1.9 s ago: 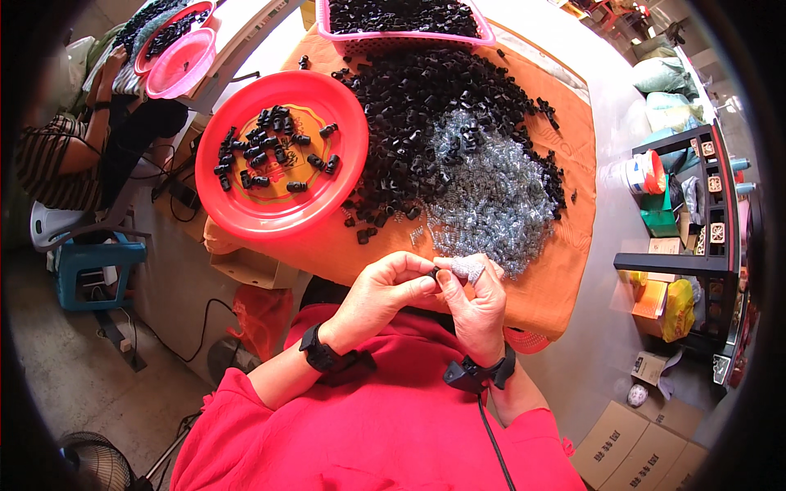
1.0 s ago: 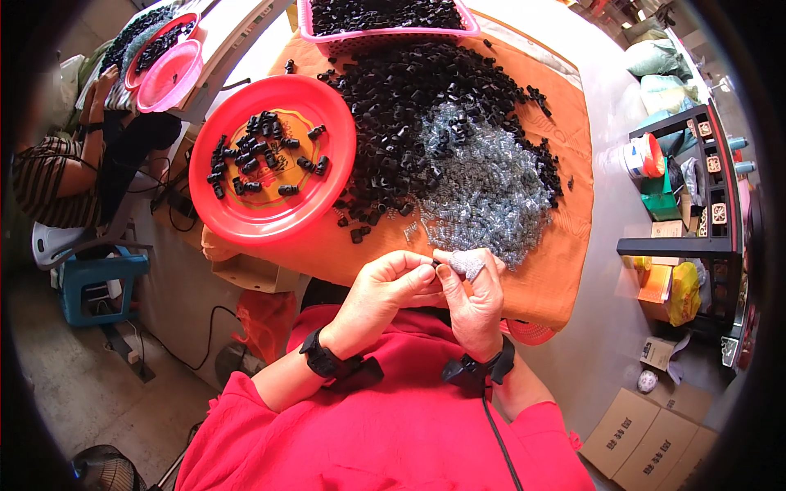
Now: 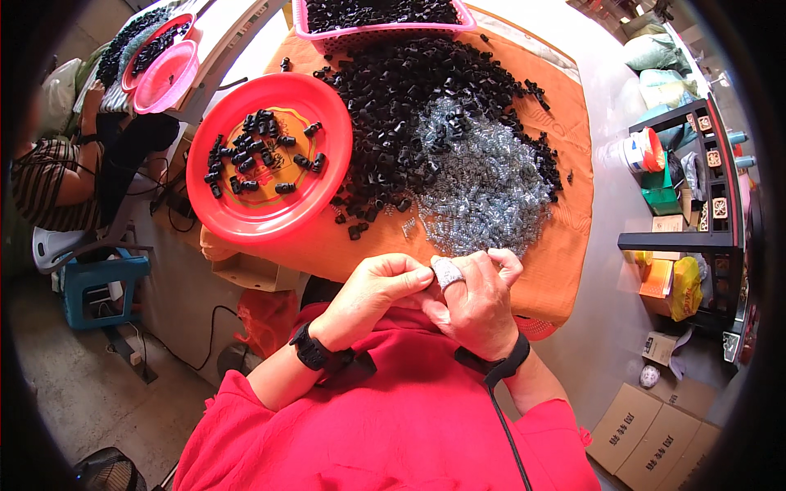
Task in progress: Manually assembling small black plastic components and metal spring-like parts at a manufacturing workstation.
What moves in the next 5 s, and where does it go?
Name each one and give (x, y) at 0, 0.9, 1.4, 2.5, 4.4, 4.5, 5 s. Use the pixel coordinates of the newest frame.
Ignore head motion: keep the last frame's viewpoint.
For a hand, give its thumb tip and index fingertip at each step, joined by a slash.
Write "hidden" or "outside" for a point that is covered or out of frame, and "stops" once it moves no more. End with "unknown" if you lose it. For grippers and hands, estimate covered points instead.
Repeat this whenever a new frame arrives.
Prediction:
small black plastic part: (434, 274) (397, 266) hidden hidden hidden hidden hidden
small black plastic part: (356, 231) (356, 231) hidden (416, 251) (417, 255) (413, 248) (413, 247)
left hand: (423, 270)/(430, 277) (388, 271)/(396, 261) (364, 235)/(344, 227) (410, 252)/(419, 247) stops
right hand: (429, 290)/(439, 264) (417, 279)/(429, 235) (425, 246)/(416, 226) (433, 246)/(433, 234) (429, 263)/(413, 242) stops

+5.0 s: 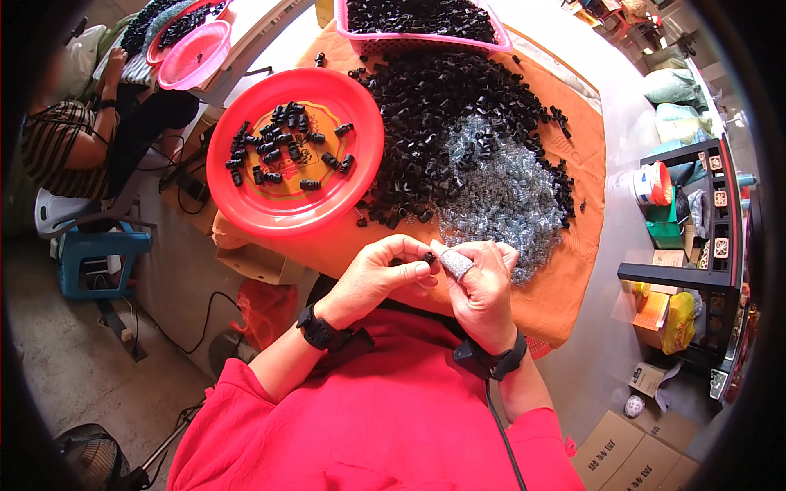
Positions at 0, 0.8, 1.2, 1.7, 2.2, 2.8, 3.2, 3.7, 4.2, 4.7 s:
small black plastic part: (429, 258) (430, 267) (425, 254) (414, 262) (437, 273) (447, 275) (469, 277) (470, 282) hidden hidden
left hand: (425, 265)/(431, 255) (425, 267)/(432, 258) (417, 262)/(425, 251) (405, 267)/(413, 258) (434, 282)/(437, 270) (438, 273)/(443, 273) (463, 271)/(464, 274) (468, 275)/(464, 288) (482, 266)/(473, 284) (410, 197)/(423, 193)
right hand: (443, 274)/(433, 249) (438, 277)/(431, 254) (444, 267)/(441, 245) (439, 260)/(432, 243) (446, 271)/(446, 256) (443, 294)/(456, 263) (454, 293)/(480, 261) (466, 296)/(480, 269) (477, 286)/(491, 270) (513, 212)/(528, 182)

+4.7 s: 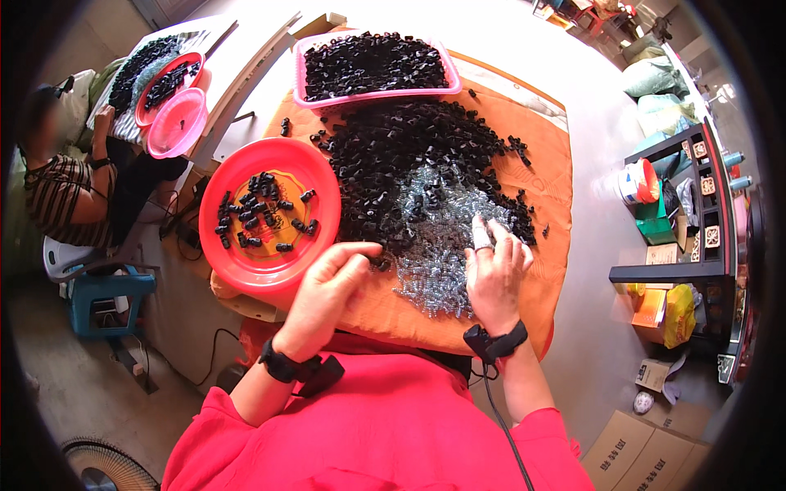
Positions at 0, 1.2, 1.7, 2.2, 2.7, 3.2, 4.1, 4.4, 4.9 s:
left hand: (362, 257)/(375, 249) (421, 241)/(417, 233) (427, 292)/(436, 294) (430, 286)/(440, 289) (423, 286)/(437, 289) (422, 284)/(436, 287) (438, 285)/(435, 275) (436, 285)/(432, 287) (441, 286)/(438, 290)
right hand: (468, 251)/(479, 222) (466, 251)/(470, 241) (462, 254)/(466, 234) (471, 247)/(475, 238) (462, 270)/(475, 247) (469, 257)/(471, 253) (443, 271)/(446, 284) (445, 273)/(443, 282) (446, 277)/(444, 281)

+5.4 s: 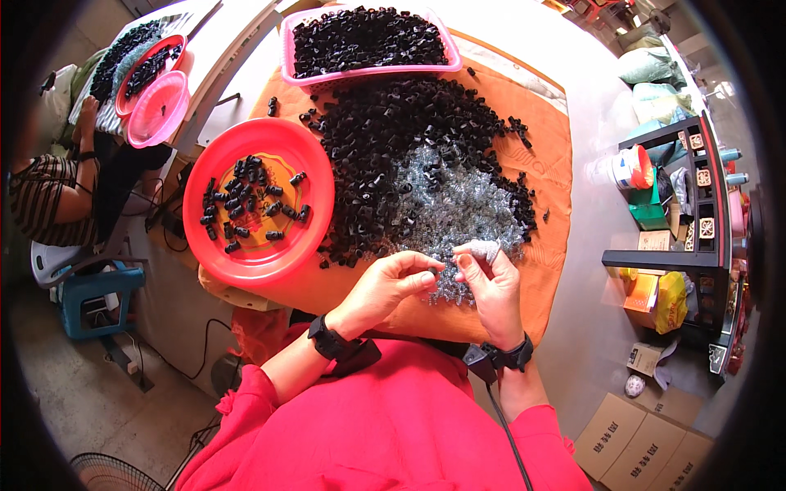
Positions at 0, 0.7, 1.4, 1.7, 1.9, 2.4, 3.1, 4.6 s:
small black plastic part: (435, 273) (434, 272) (435, 272) (424, 270) (417, 268) (412, 267) (412, 265) (423, 278)
left hand: (431, 272)/(439, 260) (422, 269)/(432, 261) (430, 276)/(435, 264) (418, 273)/(423, 263) (409, 273)/(414, 263) (406, 272)/(411, 263) (407, 270)/(417, 257) (416, 277)/(420, 281)
right hand: (460, 256)/(458, 253) (445, 272)/(447, 265) (443, 270)/(443, 259) (428, 283)/(425, 258) (426, 279)/(421, 255) (431, 226)/(413, 204) (437, 245)/(439, 237) (419, 295)/(425, 273)

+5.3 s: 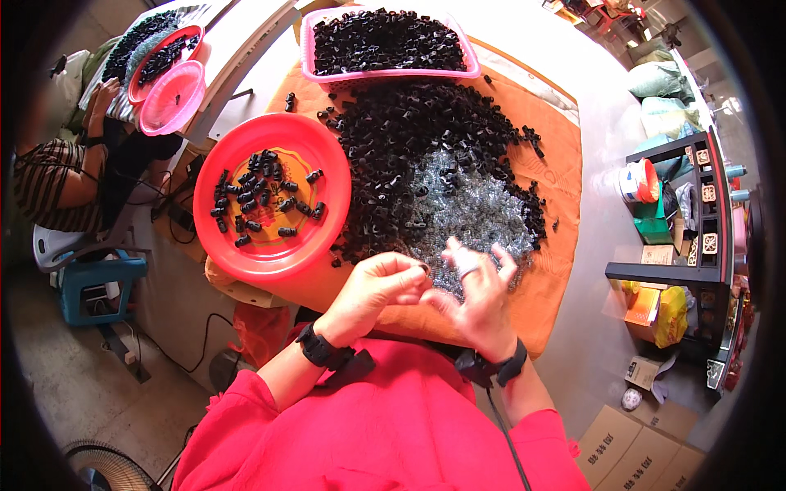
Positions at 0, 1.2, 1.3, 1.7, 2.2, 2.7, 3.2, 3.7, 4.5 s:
left hand: (417, 270)/(422, 270) (421, 258)/(424, 258) (422, 262)/(426, 260) (422, 277)/(424, 274) (428, 286)/(428, 282) (435, 286)/(443, 279) (427, 278)/(439, 271) (434, 285)/(438, 275) (428, 281)/(428, 272)
right hand: (428, 291)/(451, 246) (469, 246)/(475, 240) (470, 249)/(475, 244) (469, 262)/(474, 254) (476, 252)/(480, 249) (452, 272)/(453, 268) (448, 281)/(450, 261) (448, 277)/(451, 260) (449, 245)/(445, 225)

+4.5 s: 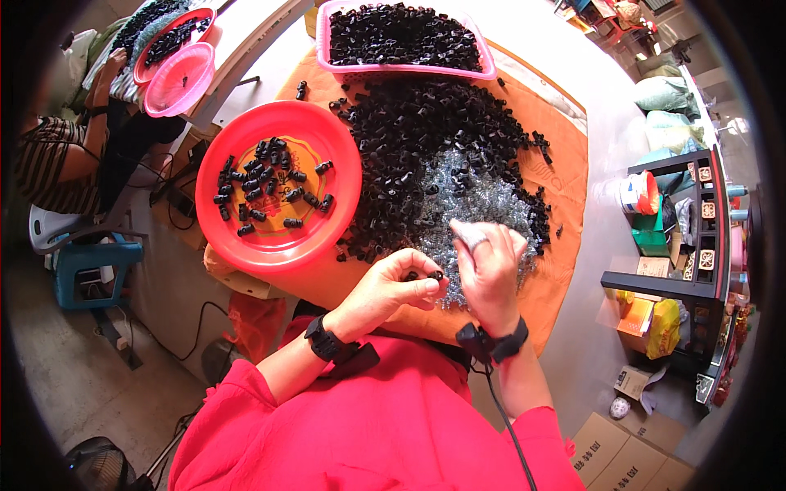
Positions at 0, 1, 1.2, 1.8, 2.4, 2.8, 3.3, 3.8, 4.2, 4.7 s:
small black plastic part: (437, 276) (424, 277) (425, 274) (433, 275) (439, 283) (445, 291) (441, 294) hidden hidden hidden
small black plastic cap: hidden (432, 225) (446, 231) (443, 272) (442, 279) hidden hidden hidden hidden hidden
left hand: (434, 280)/(433, 272) (424, 285)/(423, 276) (424, 283)/(423, 274) (431, 282)/(433, 271) (437, 289)/(438, 280) (437, 287)/(440, 285) (432, 281)/(433, 286) (434, 291)/(432, 304) (401, 270)/(403, 278) (351, 216)/(343, 186)
right hand: (456, 246)/(454, 225) (440, 231)/(437, 220) (449, 238)/(453, 229) (446, 273)/(443, 263) (446, 282)/(443, 264) (447, 288)/(446, 271) (433, 301)/(445, 277) (433, 308)/(444, 293) (439, 287)/(452, 261) (468, 255)/(473, 253)

